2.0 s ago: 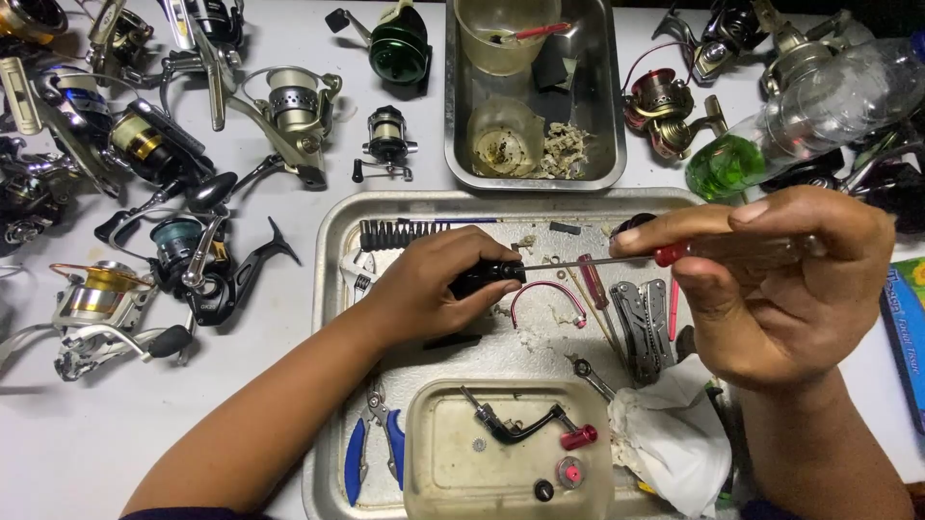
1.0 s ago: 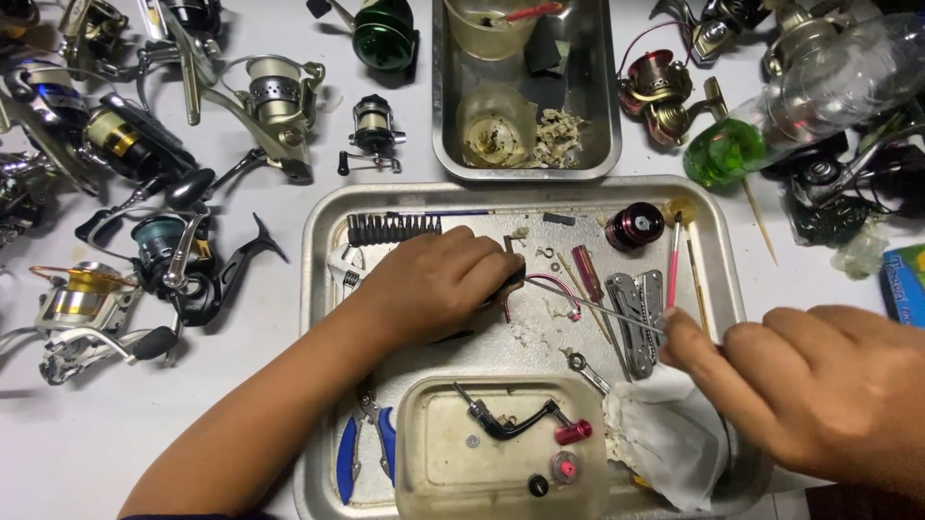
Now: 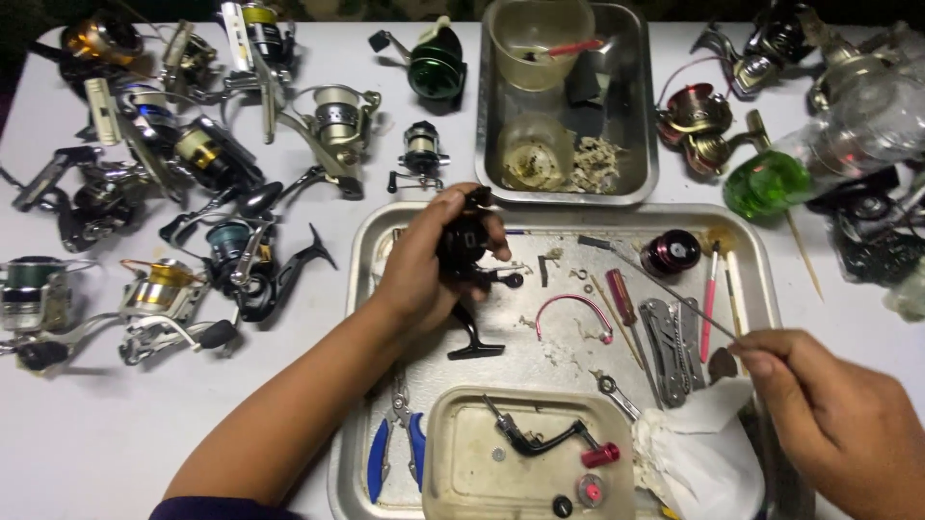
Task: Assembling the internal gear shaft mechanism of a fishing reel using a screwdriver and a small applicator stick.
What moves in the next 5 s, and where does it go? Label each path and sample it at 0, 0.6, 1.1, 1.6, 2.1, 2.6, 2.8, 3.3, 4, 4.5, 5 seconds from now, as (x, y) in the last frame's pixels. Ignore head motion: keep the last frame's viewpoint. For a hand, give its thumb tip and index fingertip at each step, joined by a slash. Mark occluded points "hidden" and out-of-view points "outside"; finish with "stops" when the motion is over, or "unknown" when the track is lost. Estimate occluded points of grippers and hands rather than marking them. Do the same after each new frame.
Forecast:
long screwdriver with clear and red handle: (730, 337) (676, 368) (674, 376) (700, 423) (663, 401) (669, 405) (672, 407) (678, 411) stops
black reel rotor: (465, 243) (448, 301) (434, 311) (440, 297) (484, 292) (482, 282) (485, 281) (494, 283) (493, 278) (485, 282) (394, 336)
red curved bail wire with roller: (572, 296) (572, 296) (572, 296) (572, 296) (572, 296) (534, 318) (536, 321) (610, 259) (625, 271) (627, 276) (618, 282)
left hand: (456, 194)/(480, 195) (453, 255)/(463, 246) (438, 260)/(474, 263) (457, 253)/(477, 244) (508, 251)/(521, 242) (488, 244)/(516, 224) (489, 242)/(518, 217) (498, 246)/(523, 221) (511, 266)/(531, 232) (505, 271)/(528, 233) (400, 327)/(418, 285)
right hand: (760, 365)/(739, 351) (707, 393)/(693, 387) (705, 401)/(694, 397) (712, 441)/(711, 427) (670, 380)/(666, 361) (558, 289)/(557, 295) (559, 293)/(555, 293) (647, 266)/(627, 244) (643, 255)/(619, 242) (640, 257)/(619, 242) (625, 261)/(606, 254)

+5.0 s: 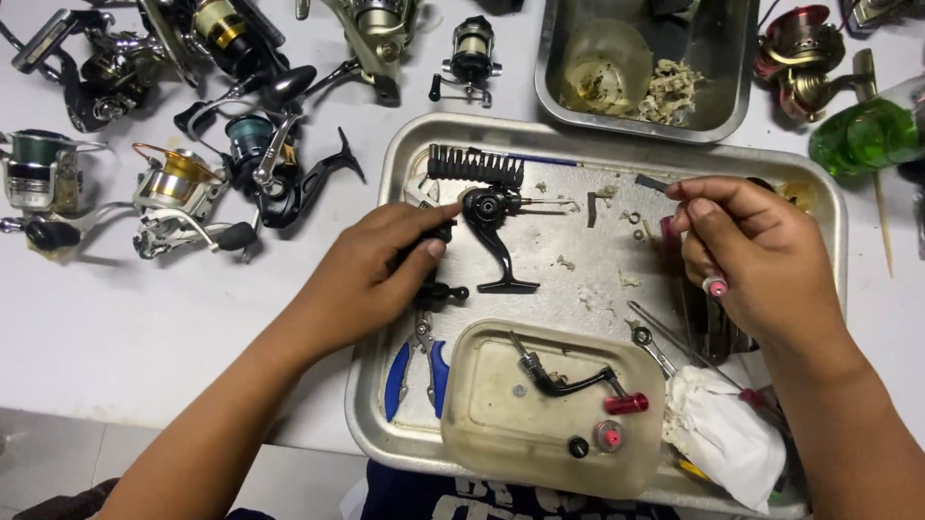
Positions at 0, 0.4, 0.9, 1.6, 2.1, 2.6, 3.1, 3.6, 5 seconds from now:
black reel rotor: (425, 260) (430, 260) (456, 247) (447, 230) stops
red curved bail wire with roller: (679, 228) (676, 230) (699, 212) (715, 152) (674, 156) (675, 155) (680, 151) (649, 159) (650, 257)
wooden applicator stick: (688, 270) (688, 270) (688, 270) (688, 270) (651, 234) (645, 233) (715, 259) (793, 188) (741, 261)
left hand: (438, 248)/(461, 204) (440, 239)/(458, 213) (530, 232)/(534, 221) (646, 211)/(669, 187) (615, 180)/(635, 154) (620, 193)/(643, 166) (631, 218)/(646, 195) (632, 243)/(640, 213) (626, 247)/(649, 219)
right hand: (697, 205)/(675, 194) (690, 208)/(667, 194) (716, 198)/(698, 196) (692, 200)/(685, 197) (682, 284)/(680, 295) (664, 258)/(671, 267) (732, 291)/(732, 205) (776, 217)/(805, 175) (668, 258)/(723, 257)

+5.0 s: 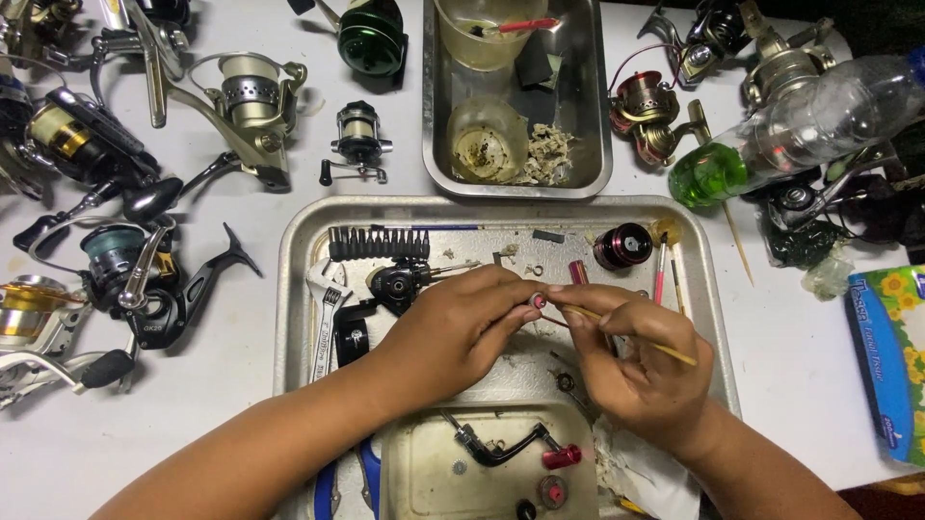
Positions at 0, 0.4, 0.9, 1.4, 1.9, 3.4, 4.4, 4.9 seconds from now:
red curved bail wire with roller: (554, 321) (544, 338) (541, 341) (547, 332) (553, 322) (539, 307) (551, 316) (547, 341)
wooden applicator stick: (624, 329) (626, 322) (627, 327) (628, 334) (630, 337) (663, 337) (637, 325) (627, 299)
right hand: (566, 327)/(610, 328) (576, 319)/(615, 321) (575, 325)/(618, 332) (573, 330)/(614, 337) (570, 331)/(615, 339) (588, 333)/(627, 329) (573, 331)/(595, 320) (572, 321)/(588, 302)

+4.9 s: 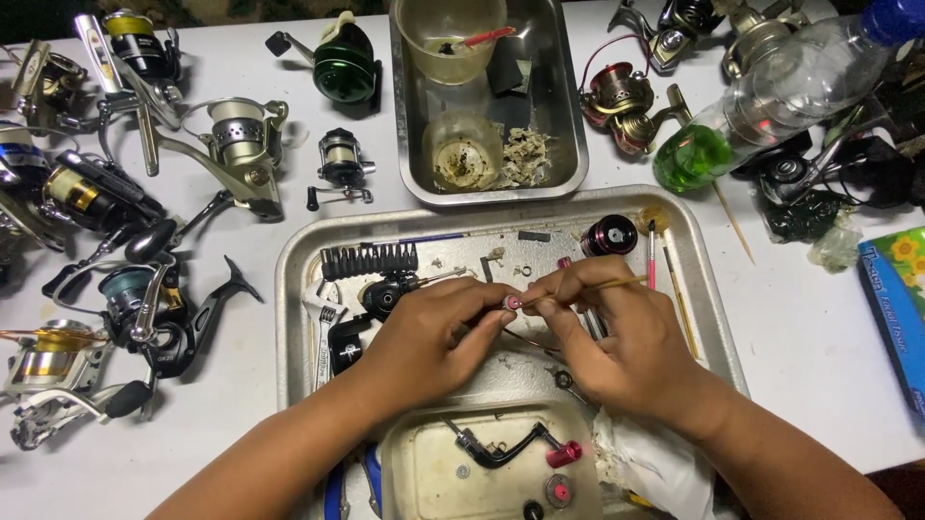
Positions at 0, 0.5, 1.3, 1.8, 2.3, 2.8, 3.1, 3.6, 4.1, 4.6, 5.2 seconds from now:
red curved bail wire with roller: (526, 339) (522, 334) (508, 306) (520, 317) (507, 301) (507, 298) (507, 301) (536, 275) (526, 265) (512, 310) (525, 332)
wooden applicator stick: (585, 290) (584, 289) (594, 314) (597, 314) (593, 325) (599, 321) (601, 331) (582, 360) (586, 345) (597, 324) (594, 336)
right hand: (547, 317)/(560, 297) (544, 308)/(561, 294) (548, 319)/(575, 315) (545, 313)/(575, 315) (545, 324)/(571, 327) (548, 320)/(576, 319) (548, 326)/(579, 327) (530, 342)/(562, 350) (533, 331)/(559, 338) (545, 320)/(563, 328) (541, 331)/(555, 336)

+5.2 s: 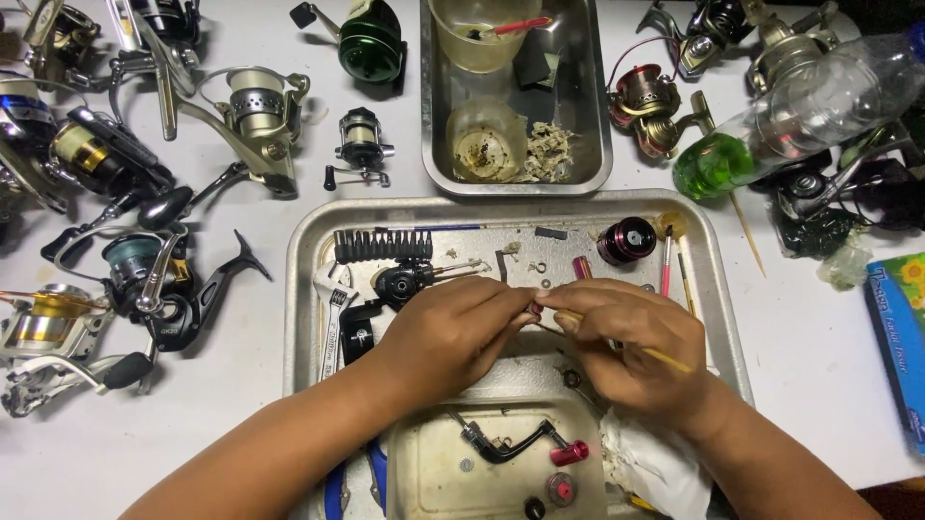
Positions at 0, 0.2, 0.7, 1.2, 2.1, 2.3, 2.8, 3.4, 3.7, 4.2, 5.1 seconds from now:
red curved bail wire with roller: (546, 328) (538, 343) (524, 351) (543, 328) (537, 340) (528, 329) (527, 342) (527, 341) (527, 339) (523, 341) (530, 338)
wooden applicator stick: (619, 337) (619, 333) (616, 339) (629, 313) (619, 308) (616, 299) (613, 305) (608, 301) (609, 299) (604, 293) (647, 268)
right hand: (563, 328)/(579, 334) (562, 319)/(588, 338) (553, 324)/(582, 347) (581, 317)/(599, 314) (579, 322)/(588, 311) (574, 310)/(588, 306) (563, 303)/(582, 305) (564, 304)/(580, 305) (566, 303)/(573, 313) (559, 303)/(573, 302) (605, 283)/(621, 275)

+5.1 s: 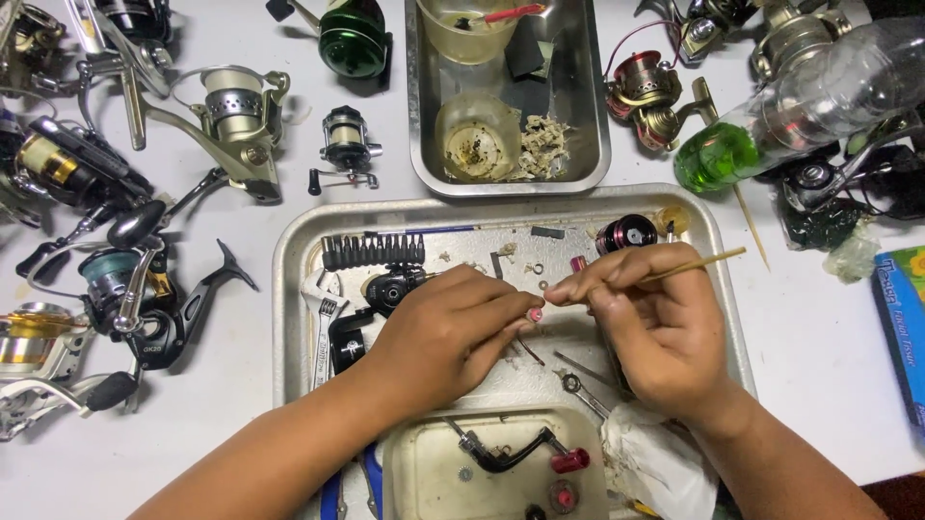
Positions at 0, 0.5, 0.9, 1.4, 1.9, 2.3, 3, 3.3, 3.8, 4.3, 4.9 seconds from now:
red curved bail wire with roller: (526, 348) (549, 336) (518, 352) (487, 337) (474, 359) (471, 345) (481, 317) (482, 323) (469, 333) (474, 339) (471, 352)
wooden applicator stick: (647, 279) (619, 264) (583, 247) (648, 318) (572, 370) (564, 365) stops
small pink-handled screwdriver: (580, 266) (580, 266) (580, 266) (580, 266) (580, 266) (603, 310) (621, 300) (725, 293) (725, 377) (681, 347) (680, 348)
left hand: (524, 325)/(536, 305) (523, 325)/(537, 304) (526, 326)/(537, 303) (497, 310)/(509, 305) (492, 293)/(510, 294) (474, 286)/(504, 292) (477, 274)/(499, 281) (478, 279)/(498, 291) (489, 299)/(503, 319) (494, 304)/(512, 328) (498, 305)/(514, 326)
right hand: (603, 292)/(620, 285) (575, 300)/(567, 256) (572, 297)/(571, 209) (652, 314)/(628, 286) (615, 369)/(614, 356) (607, 353)/(610, 362) (635, 366)/(628, 367) (688, 339)/(666, 341) (607, 324)/(559, 311) (567, 313)/(526, 297) (560, 307)/(524, 307)

